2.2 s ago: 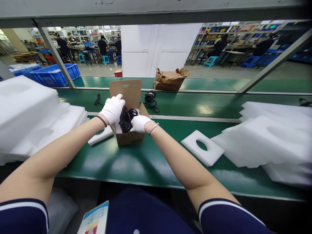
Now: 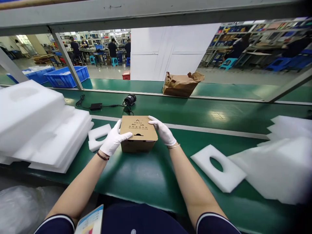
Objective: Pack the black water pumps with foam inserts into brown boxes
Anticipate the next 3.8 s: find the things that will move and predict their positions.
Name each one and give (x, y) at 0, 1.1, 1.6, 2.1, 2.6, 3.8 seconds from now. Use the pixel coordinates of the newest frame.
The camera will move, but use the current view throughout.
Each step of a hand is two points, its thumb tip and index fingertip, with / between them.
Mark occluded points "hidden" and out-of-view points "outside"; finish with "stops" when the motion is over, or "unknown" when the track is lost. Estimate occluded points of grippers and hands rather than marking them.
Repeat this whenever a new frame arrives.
small brown cardboard box: (138, 134) (135, 133) (138, 129) (159, 101) (152, 105) (152, 105)
black water pump with cable and adapter: (130, 101) (130, 101) (130, 101) (130, 101) (113, 101) (235, 191)
left hand: (131, 131)/(123, 119) (133, 145)/(126, 139) (130, 134)/(130, 134) (112, 96)/(110, 97) (133, 104)/(135, 106) outside
right hand: (156, 128)/(149, 124) (134, 146)/(136, 145) (135, 141)/(135, 132) (158, 107)/(161, 101) (139, 102)/(138, 104) (250, 193)/(250, 186)

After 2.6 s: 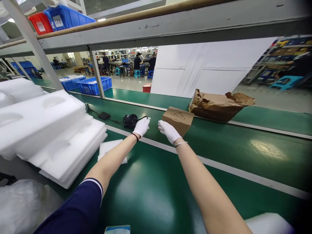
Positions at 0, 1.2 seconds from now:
black water pump with cable and adapter: (130, 120) outside
right hand: (159, 121)/(156, 122) outside

